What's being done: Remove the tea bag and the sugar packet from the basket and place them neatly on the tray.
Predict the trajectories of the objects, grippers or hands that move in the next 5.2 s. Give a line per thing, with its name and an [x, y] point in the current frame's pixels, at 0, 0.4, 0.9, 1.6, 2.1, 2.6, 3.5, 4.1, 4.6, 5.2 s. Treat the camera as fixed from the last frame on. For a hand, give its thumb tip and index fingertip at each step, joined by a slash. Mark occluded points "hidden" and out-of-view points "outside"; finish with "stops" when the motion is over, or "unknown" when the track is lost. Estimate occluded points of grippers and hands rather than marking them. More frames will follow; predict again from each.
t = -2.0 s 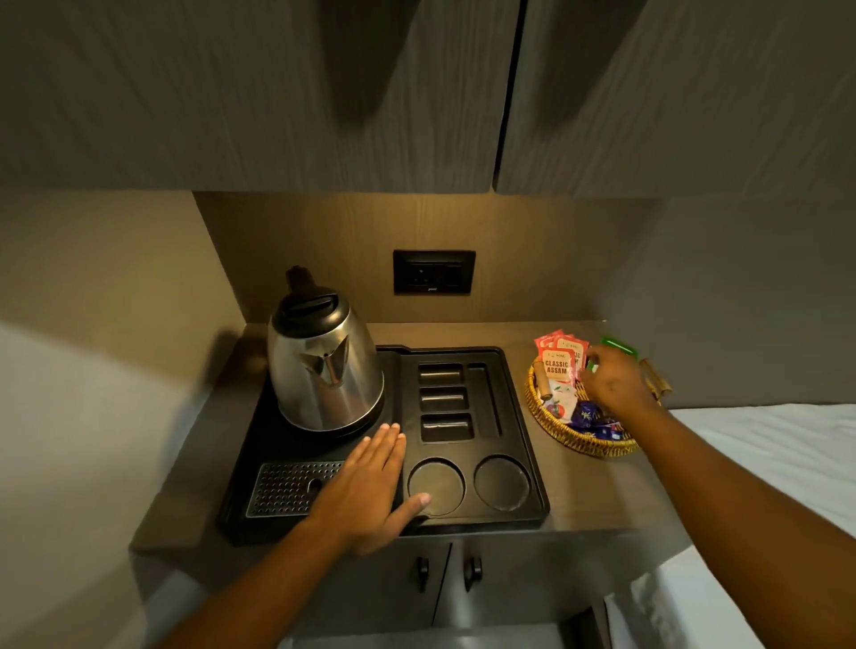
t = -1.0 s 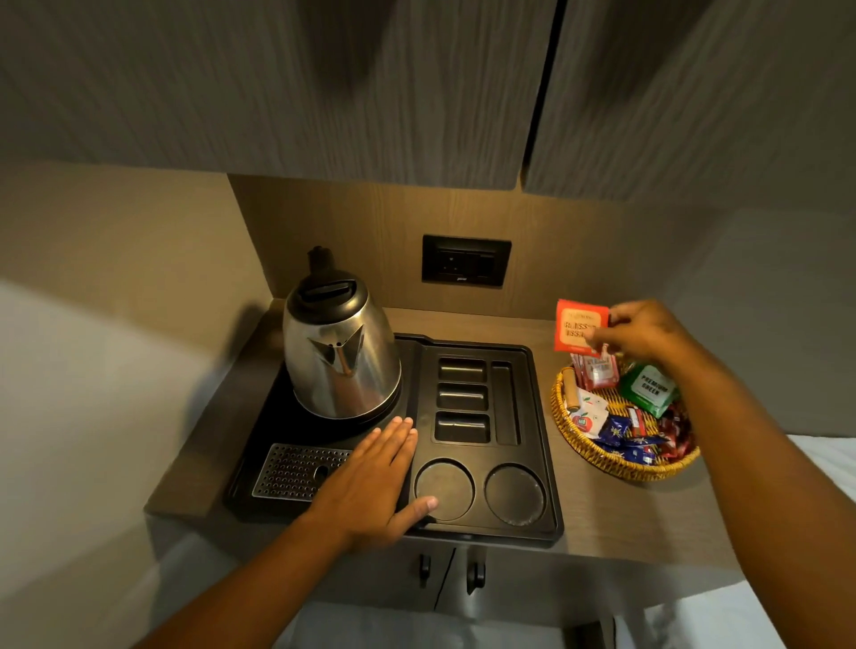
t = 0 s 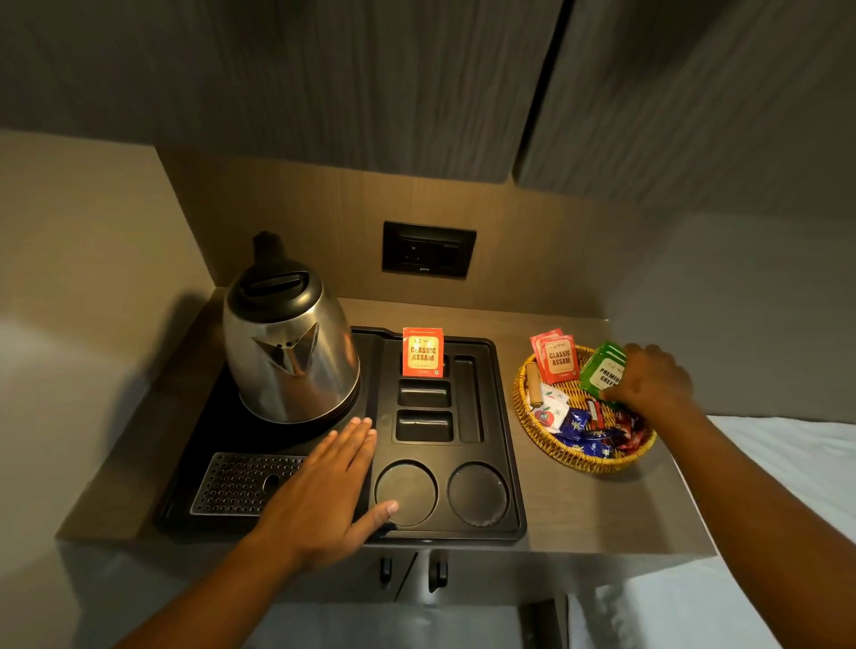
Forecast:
green Premium Green tea bag: [605, 375] [604, 374] [466, 361] [422, 381] stops
white sugar packets: [550, 409] [550, 409] [550, 409] [554, 403] [562, 388] [429, 421] stops
blue sachets: [576, 427] [576, 427] [576, 427] [576, 427] [576, 427] [576, 427] [555, 406] [463, 382] [462, 404] [462, 404]
right hand: [599, 396]/[628, 361] [610, 380]/[625, 371] [477, 353]/[474, 345] [549, 414]/[551, 384] [567, 383]/[572, 384] [447, 417]/[447, 399] [557, 418]/[577, 410] [473, 397]/[482, 391] [552, 381]/[564, 373] [592, 417]/[605, 406]

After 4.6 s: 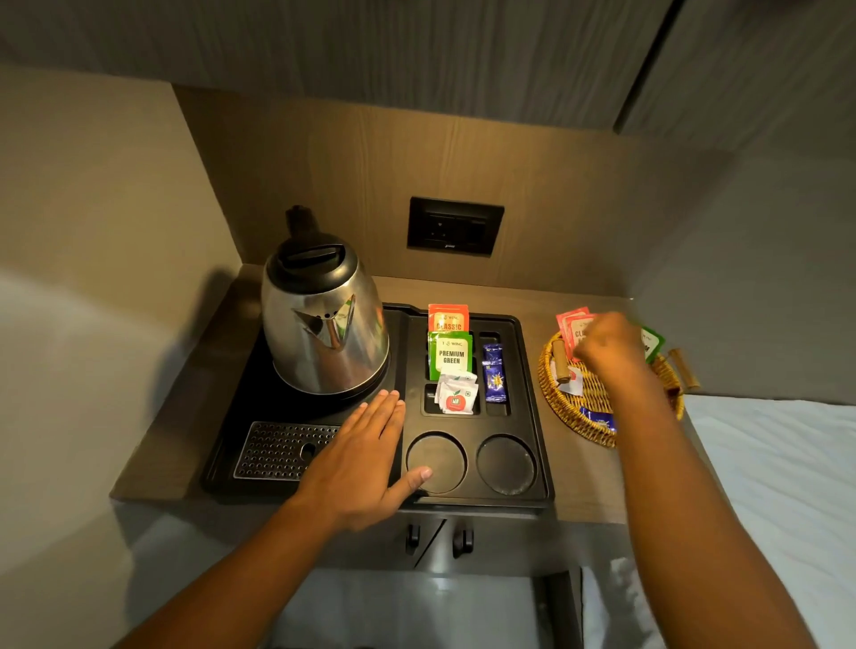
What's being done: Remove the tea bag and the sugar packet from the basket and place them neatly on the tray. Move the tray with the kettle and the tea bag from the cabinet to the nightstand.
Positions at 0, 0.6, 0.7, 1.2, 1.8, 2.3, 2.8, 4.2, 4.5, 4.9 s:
black plastic tray: [388, 404] [388, 404] [388, 404] [388, 404] [391, 407] [389, 406] [388, 386] hidden hidden hidden
steel electric kettle: [324, 318] [324, 318] [324, 318] [324, 318] [324, 318] [322, 314] [315, 278] hidden hidden hidden
red Classic Assam tea bag: [448, 320] [448, 320] [448, 320] [448, 320] [448, 320] [442, 320] [455, 299] hidden hidden hidden
green Premium Green tea bag: [451, 355] [451, 355] [451, 355] [451, 355] [451, 355] [447, 353] [455, 335] hidden hidden hidden
white sugar packets: [456, 393] [456, 393] [456, 393] [456, 393] [456, 393] [454, 391] [461, 377] hidden hidden hidden
blue sachets: [494, 372] [494, 372] [494, 372] [494, 372] [494, 372] [485, 367] [501, 357] hidden hidden hidden
red stick sachets: [621, 392] [619, 387] [622, 384] [497, 357] [499, 382] [493, 381] [504, 369] hidden hidden hidden
left hand: [430, 464]/[403, 395] [430, 467]/[404, 396] [430, 466]/[404, 397] [429, 468]/[403, 397] [341, 434]/[330, 417] [250, 360]/[242, 387] [235, 330]/[230, 358] outside outside outside
right hand: [579, 358]/[592, 350] [619, 394]/[633, 383] [619, 382]/[638, 374] [490, 366]/[504, 360] [523, 399]/[534, 410] [524, 384]/[526, 411] [550, 373]/[553, 385] unknown

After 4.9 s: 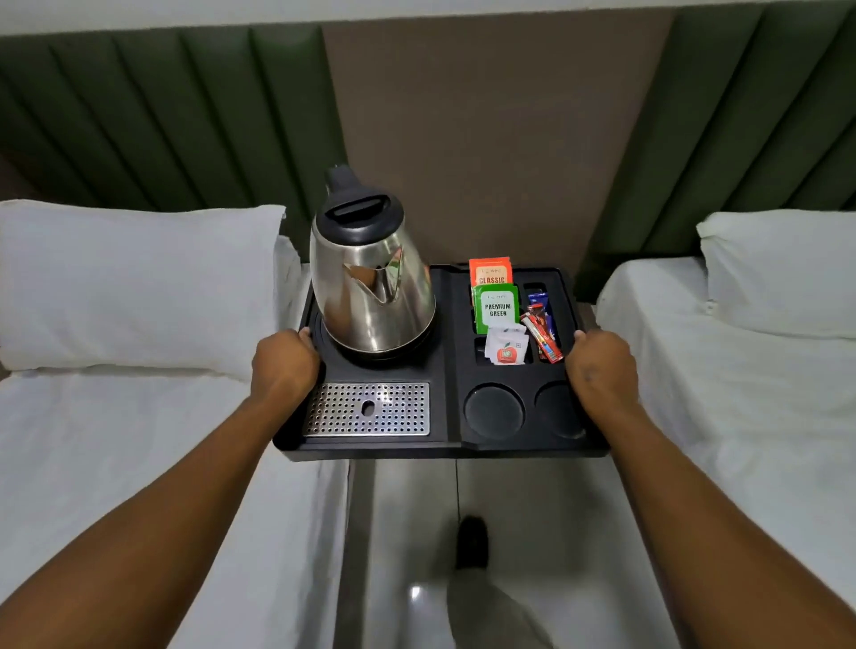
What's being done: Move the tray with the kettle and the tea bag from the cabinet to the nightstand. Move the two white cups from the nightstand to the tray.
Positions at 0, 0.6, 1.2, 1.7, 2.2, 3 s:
black plastic tray: [444, 360] [455, 324] stops
steel electric kettle: [372, 273] [425, 291] [419, 306] stops
red Classic Assam tea bag: [491, 273] [478, 292] [471, 302] stops
green Premium Green tea bag: [496, 308] [481, 307] [473, 317] stops
white sugar packets: [507, 345] [486, 328] [479, 336] stops
blue sachets: [540, 312] [501, 312] [494, 321] stops
red stick sachets: [542, 337] [501, 323] [493, 331] stops
white cup: [537, 329] [537, 329] [537, 329] [537, 329] [507, 337] [472, 354]
white cup: [557, 325] [557, 325] [557, 325] [556, 325] [531, 323] [498, 349]
left hand: [297, 332]/[300, 365] [393, 314]/[390, 327] [394, 325]/[392, 337] [541, 343]/[523, 319] [516, 346]/[503, 325] [482, 366]/[469, 344]
right hand: [584, 335]/[584, 358] [519, 321]/[519, 332] [507, 327]/[511, 335] [553, 341]/[563, 315] [518, 330]/[536, 320] [486, 361]/[506, 344]

